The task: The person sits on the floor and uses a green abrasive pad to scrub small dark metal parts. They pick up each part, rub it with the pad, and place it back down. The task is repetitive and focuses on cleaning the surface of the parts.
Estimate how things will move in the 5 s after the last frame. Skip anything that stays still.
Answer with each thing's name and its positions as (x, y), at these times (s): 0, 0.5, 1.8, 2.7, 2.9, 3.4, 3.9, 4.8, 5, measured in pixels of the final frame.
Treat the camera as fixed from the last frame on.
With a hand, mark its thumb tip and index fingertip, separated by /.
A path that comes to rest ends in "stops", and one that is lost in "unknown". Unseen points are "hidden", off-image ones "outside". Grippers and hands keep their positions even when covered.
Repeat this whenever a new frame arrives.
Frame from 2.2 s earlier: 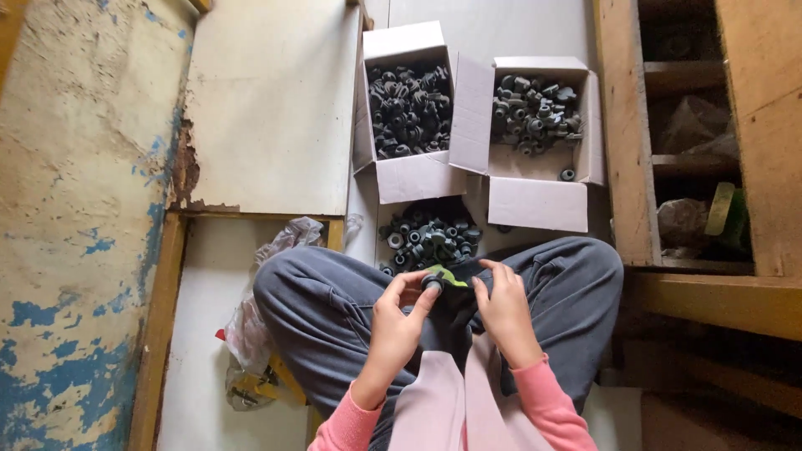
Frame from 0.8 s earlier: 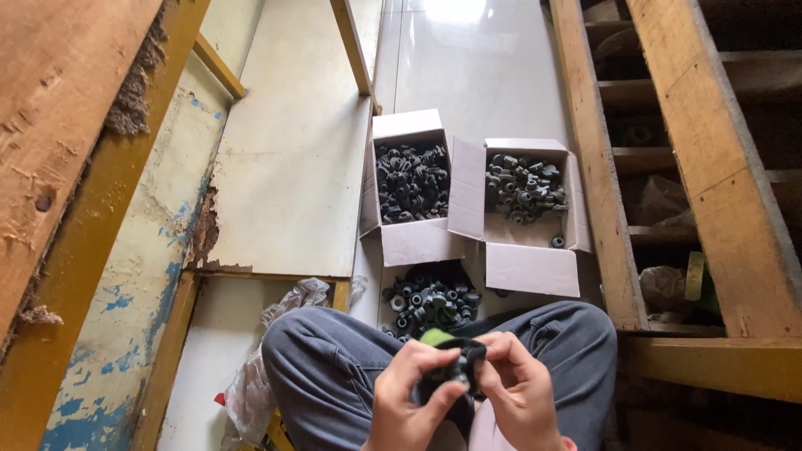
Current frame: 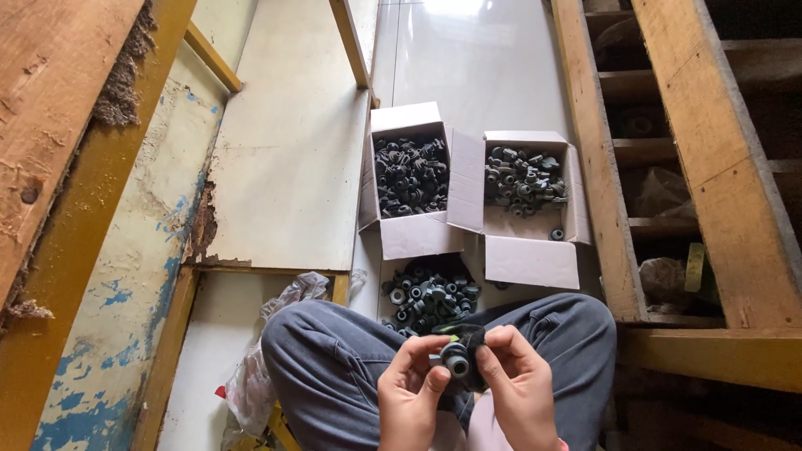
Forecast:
green and black scrubbing cloth: (466, 343) (467, 322) (465, 334) (465, 328) (460, 339) (450, 330) (479, 348) (465, 329) (470, 333)
small dark gray threaded part: (455, 361) (459, 363) (443, 360) (447, 351) (449, 352) (447, 342) (454, 343) (446, 338) (453, 340)
left hand: (444, 370)/(449, 343) (439, 356)/(453, 348) (438, 370)/(434, 358) (438, 346)/(437, 342) (444, 345)/(443, 345) (437, 338)/(437, 337) (439, 345)/(437, 341) (436, 336)/(442, 320) (441, 334)/(451, 321)
right hand: (480, 348)/(480, 353) (475, 354)/(465, 345) (480, 378)/(472, 362) (480, 354)/(475, 347) (468, 354)/(464, 345) (465, 364)/(473, 360) (502, 352)/(502, 350) (485, 335)/(484, 328) (488, 335)/(491, 331)

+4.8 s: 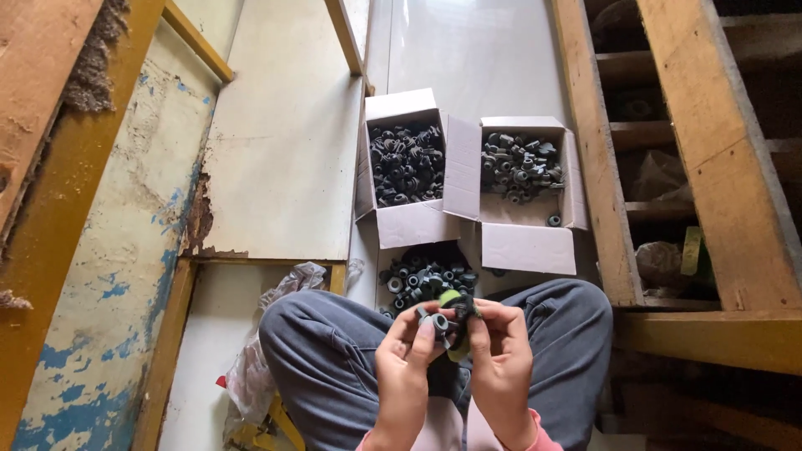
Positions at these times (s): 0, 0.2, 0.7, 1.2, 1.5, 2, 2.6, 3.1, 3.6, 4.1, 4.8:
small dark gray threaded part: (440, 326) (447, 328) (423, 344) (438, 353) (435, 352) (425, 346) (428, 364) (415, 353) (421, 347) (421, 349) (412, 333)
left hand: (429, 324)/(436, 307) (434, 321)/(445, 308) (446, 326)/(449, 325) (458, 329)/(455, 333) (454, 330)/(451, 336) (447, 330)/(444, 336) (452, 345)/(442, 337) (439, 337)/(440, 342) (442, 337)/(443, 323) (447, 332)/(445, 336) (399, 311)/(423, 292)
right hand: (478, 322)/(478, 315) (482, 322)/(485, 318) (479, 315)/(481, 290) (479, 307)/(483, 311) (492, 288)/(494, 294) (471, 323)/(468, 316) (476, 317)/(475, 311) (495, 303)/(501, 293) (454, 334)/(460, 323) (470, 322)/(470, 315) (483, 329)/(485, 294)

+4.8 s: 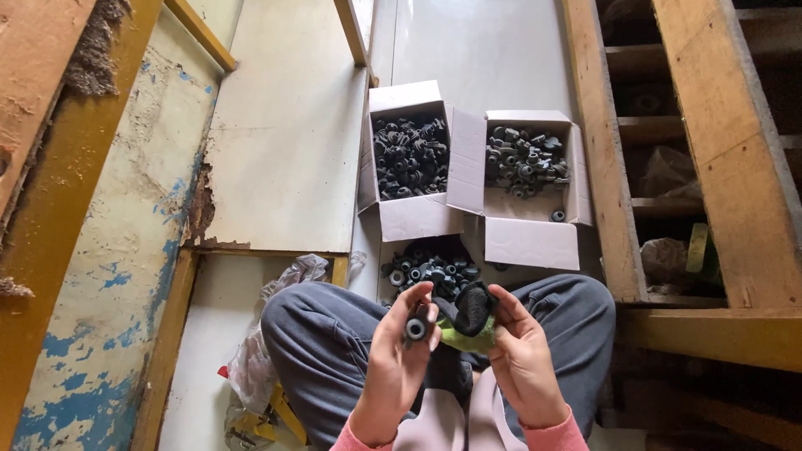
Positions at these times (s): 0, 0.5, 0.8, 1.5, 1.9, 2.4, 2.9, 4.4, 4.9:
green and black scrubbing cloth: (470, 318) (440, 320) (437, 334) (459, 330) (451, 332) (460, 341) (454, 336) (469, 334) (455, 304)
small dark gray threaded part: (416, 327) (425, 319) (430, 322) (442, 328) (449, 332) hidden hidden (440, 343) (468, 355)
left hand: (404, 304)/(428, 286) (388, 331)/(418, 275) (395, 328)/(430, 277) (459, 357)/(450, 330) (449, 348)/(442, 318) (453, 352)/(460, 339) (443, 360)/(442, 316) (433, 351)/(435, 311) (452, 362)/(458, 330)
right hand: (488, 324)/(490, 289) (446, 330)/(440, 310) (444, 334)/(448, 318) (472, 348)/(484, 325) (453, 353)/(454, 325) (467, 339)/(482, 338) (459, 359)/(461, 352) (468, 357)/(467, 349) (481, 321)/(478, 314)

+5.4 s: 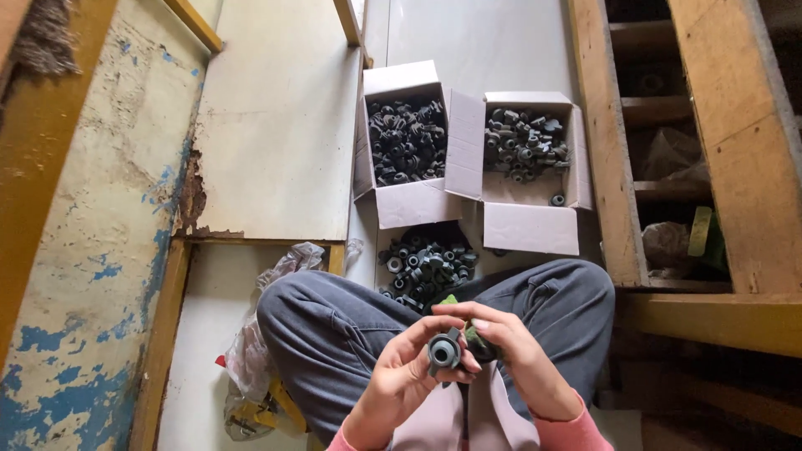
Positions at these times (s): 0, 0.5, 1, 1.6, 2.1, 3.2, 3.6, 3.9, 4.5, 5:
green and black scrubbing cloth: (474, 336) (468, 323) (469, 326) (471, 329) (465, 326) (448, 325) (457, 320) (471, 307) (486, 277) (474, 289)
small dark gray threaded part: (444, 352) (444, 330) (456, 330) (454, 333) (446, 336) (437, 283) hidden hidden hidden hidden
left hand: (431, 355)/(461, 325) (435, 338)/(442, 306) (449, 340)/(446, 302) (442, 346)/(445, 316) (436, 338)/(445, 318) (437, 291)/(435, 283) (423, 287)/(417, 270) (445, 261)/(450, 254) (520, 190)/(509, 178) (529, 179)/(517, 181)
right hand: (472, 324)/(437, 310) (483, 320)/(480, 327) (473, 328)/(471, 324) (467, 331)/(458, 306) (465, 336)/(455, 320) (446, 287)/(445, 291) (459, 287)/(453, 279) (494, 275)/(487, 259) (489, 273)/(474, 259) (487, 274)/(472, 270)

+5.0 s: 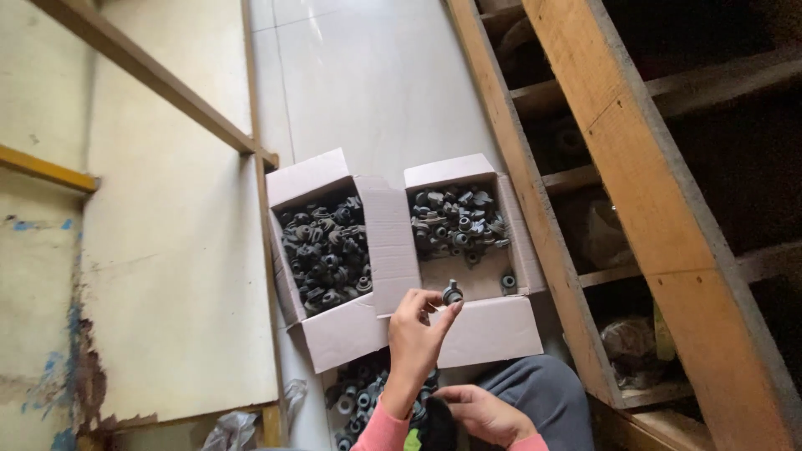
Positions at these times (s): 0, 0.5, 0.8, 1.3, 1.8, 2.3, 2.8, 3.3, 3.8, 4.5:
green and black scrubbing cloth: (430, 428) outside outside outside outside outside outside outside outside outside
small dark gray threaded part: (452, 294) (378, 403) outside outside outside outside outside outside outside outside
left hand: (459, 304)/(447, 305) (390, 420)/(370, 417) outside outside outside outside outside outside outside outside
right hand: (440, 407)/(425, 399) (460, 407)/(449, 398) (468, 434)/(447, 417) outside outside outside outside outside outside outside

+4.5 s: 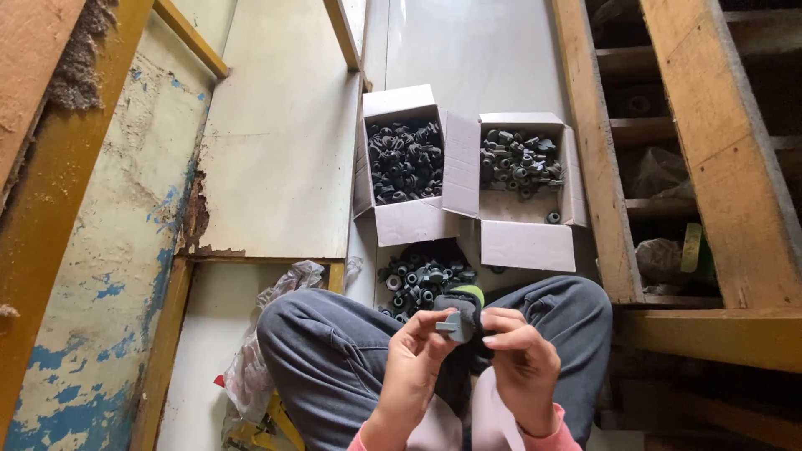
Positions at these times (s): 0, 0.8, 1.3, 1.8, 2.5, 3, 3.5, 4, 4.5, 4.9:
green and black scrubbing cloth: (466, 313) (459, 316) (457, 338) (452, 322) (453, 328) (449, 309) (456, 321) (451, 326) (459, 316) (451, 342)
small dark gray threaded part: (452, 323) (455, 336) (454, 328) (437, 313) (430, 327) (449, 343) (449, 340) (449, 337) (477, 327) (451, 336)
left hand: (437, 335)/(451, 317) (448, 345)/(448, 325) (445, 335)/(443, 323) (428, 326)/(430, 313) (414, 331)/(415, 323) (436, 348)/(438, 342) (459, 345)/(464, 349) (437, 341)/(440, 330) (451, 350)/(460, 324) (431, 350)/(454, 328)
right hand: (490, 340)/(491, 349) (473, 337)/(462, 328) (473, 328)/(459, 319) (467, 344)/(451, 338) (449, 360)/(450, 366) (462, 336)/(461, 327) (474, 329)/(477, 325) (461, 342)/(444, 309) (483, 330)/(483, 316) (476, 356)/(465, 349)

